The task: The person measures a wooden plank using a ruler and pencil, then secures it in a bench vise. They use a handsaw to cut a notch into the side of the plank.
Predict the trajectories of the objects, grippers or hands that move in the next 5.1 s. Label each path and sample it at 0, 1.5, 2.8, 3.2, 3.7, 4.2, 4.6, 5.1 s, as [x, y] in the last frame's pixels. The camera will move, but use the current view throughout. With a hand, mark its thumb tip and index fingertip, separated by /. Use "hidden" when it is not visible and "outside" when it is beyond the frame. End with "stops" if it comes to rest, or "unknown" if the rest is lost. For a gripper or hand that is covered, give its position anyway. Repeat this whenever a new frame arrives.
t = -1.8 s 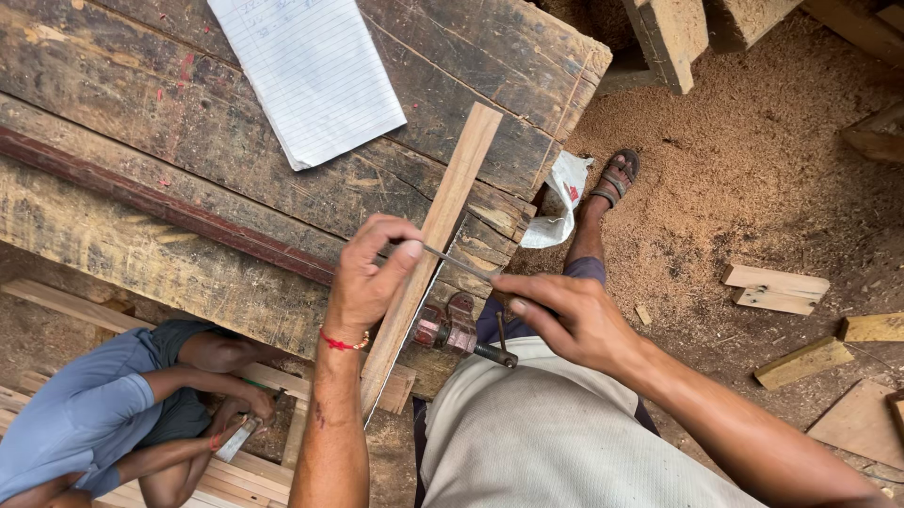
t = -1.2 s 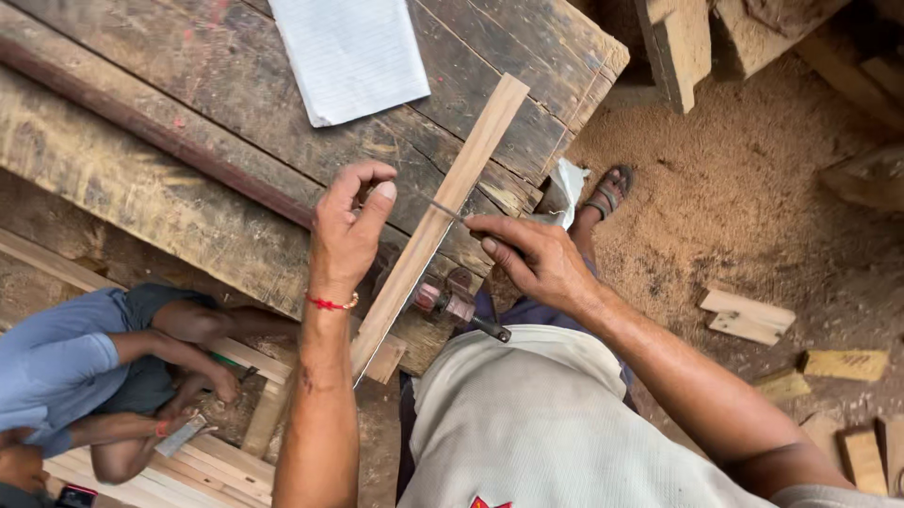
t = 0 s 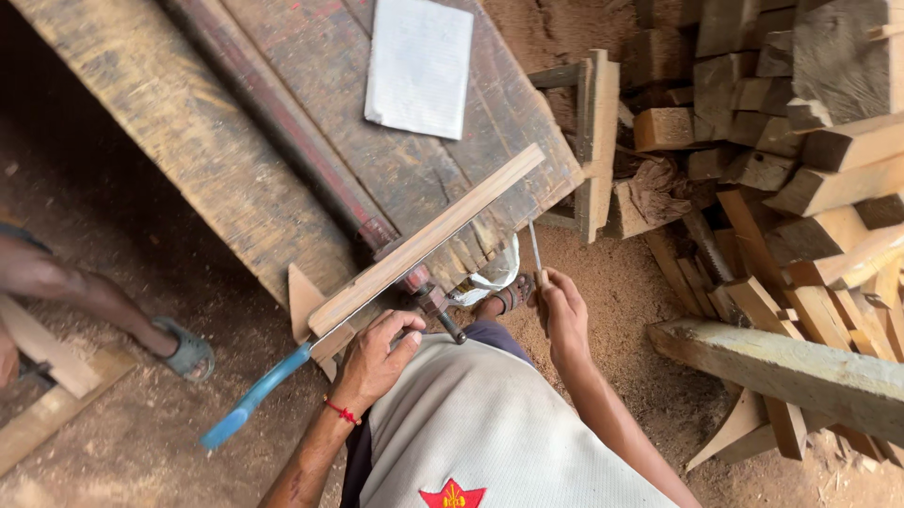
metal file with wooden handle: [538, 262] [447, 180] stops
handsaw with blue handle: [314, 346] [254, 387] [308, 358] [313, 368] [284, 361] [242, 357] [320, 304] [308, 319]
metal clamp screw handle: [458, 336] [467, 352] [475, 354] [468, 333] [434, 338] [467, 319] [473, 331] [468, 333]
left hand: [413, 338]/[416, 326] [357, 317]/[332, 278] [372, 297]/[353, 278] [373, 303]/[353, 281] [371, 296]/[342, 282] [335, 309]/[301, 313] [324, 322]/[306, 318] [305, 341]/[292, 345]
right hand: [548, 289]/[542, 272] [448, 355]/[458, 340] [443, 357]/[467, 364] [411, 364]/[418, 357] [453, 324]/[467, 306] [473, 307]/[484, 306] [422, 377]/[427, 361] [428, 364]/[428, 346]

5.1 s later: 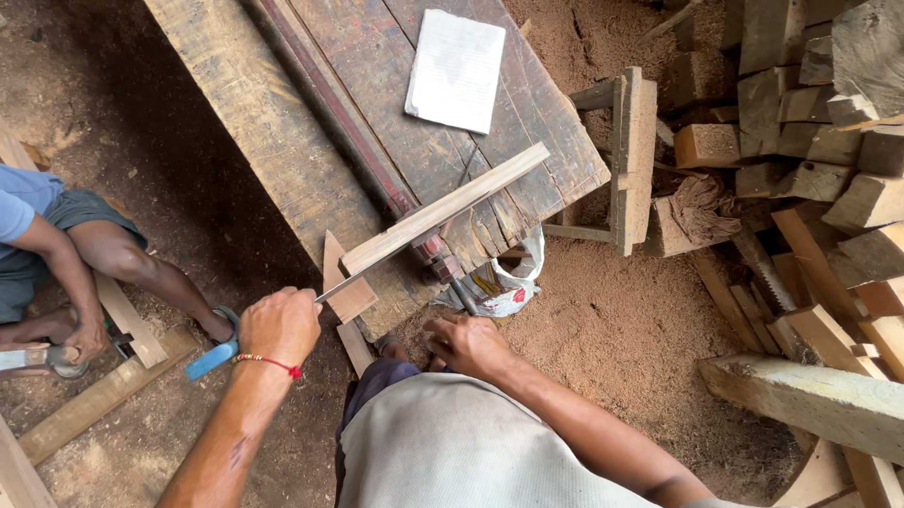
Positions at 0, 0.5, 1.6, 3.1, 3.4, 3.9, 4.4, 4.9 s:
handsaw with blue handle: [322, 296] [318, 309] [324, 312] [293, 318] stops
metal clamp screw handle: [469, 313] [473, 295] [473, 295] [473, 295] [473, 295] [473, 295] [473, 295] [466, 292]
left hand: [317, 306]/[305, 311] [308, 319]/[304, 323] [314, 325]/[314, 325] [363, 271]/[360, 262] stops
right hand: [430, 341]/[431, 326] [494, 198]/[476, 158] [445, 227]/[449, 186] [494, 204]/[498, 209] [466, 212]/[462, 212] [470, 202]/[469, 202] [462, 210]/[460, 212] [414, 332]/[417, 314]

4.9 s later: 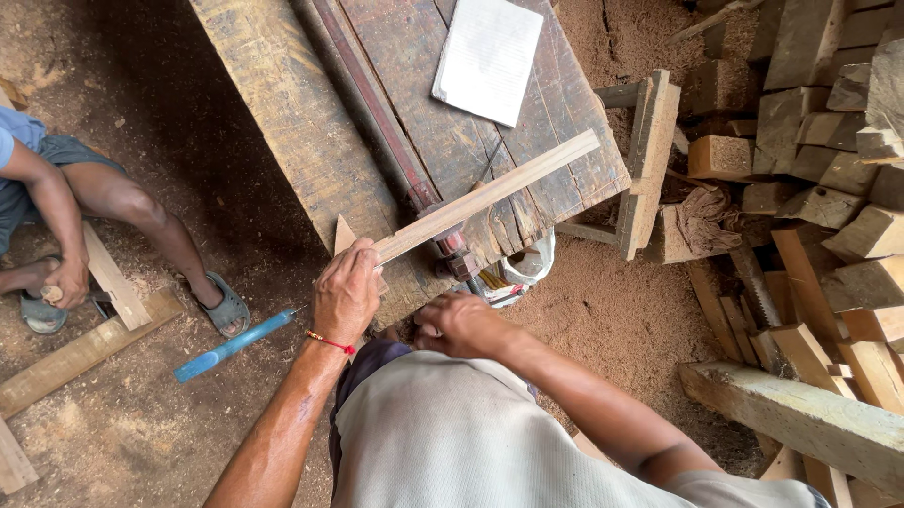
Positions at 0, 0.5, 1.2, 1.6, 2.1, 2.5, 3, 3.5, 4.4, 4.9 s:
handsaw with blue handle: [292, 312] [292, 312] [292, 309] [296, 309] [251, 332] [247, 330] [290, 311] [292, 307] [259, 324] [256, 330]
metal clamp screw handle: [480, 301] [473, 306] [495, 300] [479, 304] [492, 302] [481, 293] [476, 290] [472, 294] [489, 280] [455, 322]
left hand: [372, 264]/[371, 258] [370, 263]/[369, 256] [368, 261]/[370, 254] [373, 265]/[369, 253] [346, 233]/[348, 222] [368, 265]/[358, 257] [382, 261]/[371, 229] [378, 259]/[365, 227] [399, 212]/[388, 201] [396, 246]/[383, 208]
right hand: [421, 334]/[424, 315] [422, 343]/[421, 334] [517, 282]/[519, 278] [503, 278]/[499, 296] [505, 284]/[508, 273] [454, 330]/[455, 314] [463, 324]/[461, 310] [478, 308]/[483, 266] [461, 324]/[453, 312] [447, 326]/[456, 313]

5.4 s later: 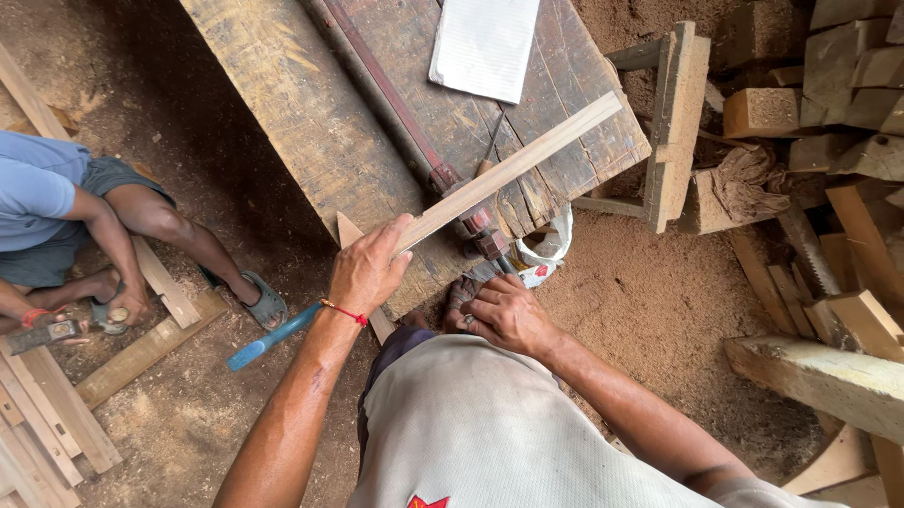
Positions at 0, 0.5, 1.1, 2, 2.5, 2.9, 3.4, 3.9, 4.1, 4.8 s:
handsaw with blue handle: [314, 310] [319, 308] [295, 330] [276, 339] [295, 319] [302, 304] [356, 289] stops
metal clamp screw handle: [472, 315] [511, 281] [510, 276] [520, 280] [524, 270] [519, 268] [538, 270] [546, 284] stops
left hand: [408, 253]/[403, 212] [406, 253]/[390, 221] [409, 254]/[394, 221] [408, 255]/[393, 231] [412, 249]/[396, 221] [407, 245]/[393, 222] [410, 231]/[390, 199] [386, 222]/[380, 196] [435, 167]/[435, 146] [488, 134]/[478, 141]
right hand: [462, 326]/[468, 311] [466, 331]/[479, 321] [459, 313]/[485, 318] [542, 272]/[528, 269] [542, 243]/[535, 245] [526, 247]/[518, 251] [546, 225]/[540, 215] [578, 290]/[563, 296] [569, 293]/[568, 294] [553, 325]/[557, 323]

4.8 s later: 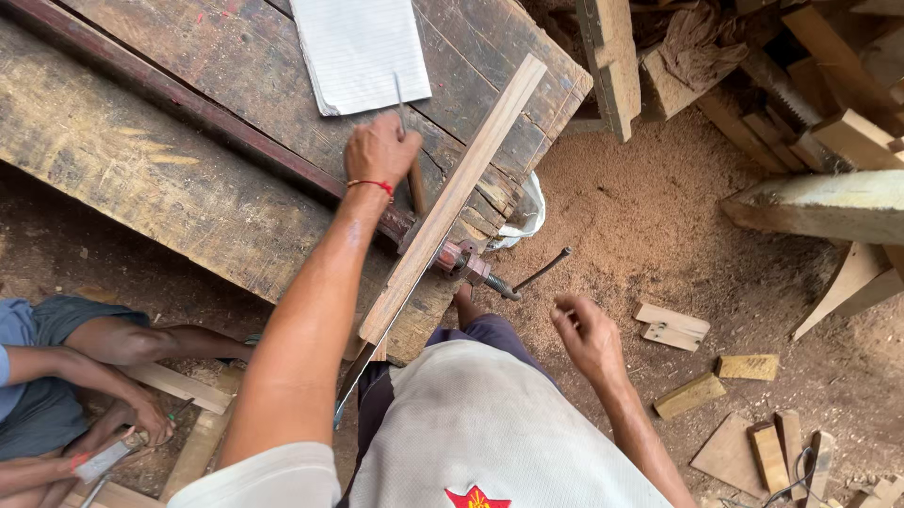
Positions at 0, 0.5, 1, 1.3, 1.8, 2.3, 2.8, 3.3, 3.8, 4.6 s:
metal file with wooden handle: [410, 152] [290, 176] [455, 286] [468, 285] [463, 282] [465, 272] [483, 282] [458, 267] stops
left hand: [407, 134]/[400, 144] [281, 158]/[279, 173] [460, 293]/[455, 299] [399, 257]/[399, 245] [397, 249]/[394, 242] [398, 240]/[394, 232] [424, 253]/[418, 243] [391, 238]/[386, 233] [391, 229]/[387, 223] [400, 222]/[398, 215]
right hand: [556, 314]/[560, 304] [534, 289]/[516, 275] [485, 328]/[476, 285] [496, 317]/[491, 281] [486, 310]/[484, 279] [485, 302]/[477, 271] [508, 309]/[491, 282] [485, 305]/[473, 275] [493, 301]/[479, 275] [481, 293]/[469, 264]

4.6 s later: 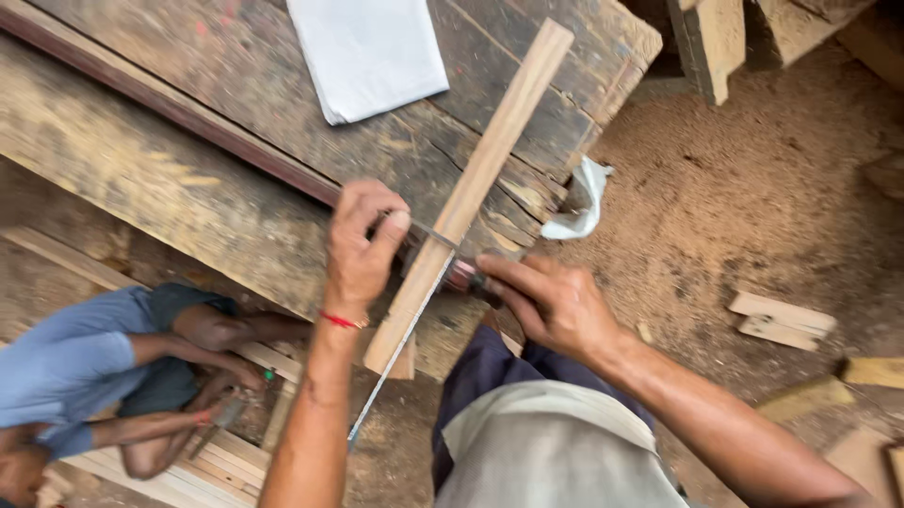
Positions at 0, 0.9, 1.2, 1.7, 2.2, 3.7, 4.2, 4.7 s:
metal file with wooden handle: [466, 258] [439, 242] [453, 256] [467, 261] [467, 261] [453, 257] [447, 251] [457, 250]
left hand: [403, 214]/[400, 207] [369, 201]/[366, 194] [383, 219]/[377, 210] [407, 219]/[401, 213] [405, 222]/[403, 218] [390, 209]/[388, 204] [374, 210]/[370, 203] [390, 212]/[388, 205]
right hand: [497, 286]/[482, 256] [469, 275]/[454, 245] [486, 291]/[471, 262] [491, 287]/[474, 254] [504, 300]/[489, 270] [485, 295]/[470, 263] [478, 289]/[463, 257] [488, 290]/[475, 257]

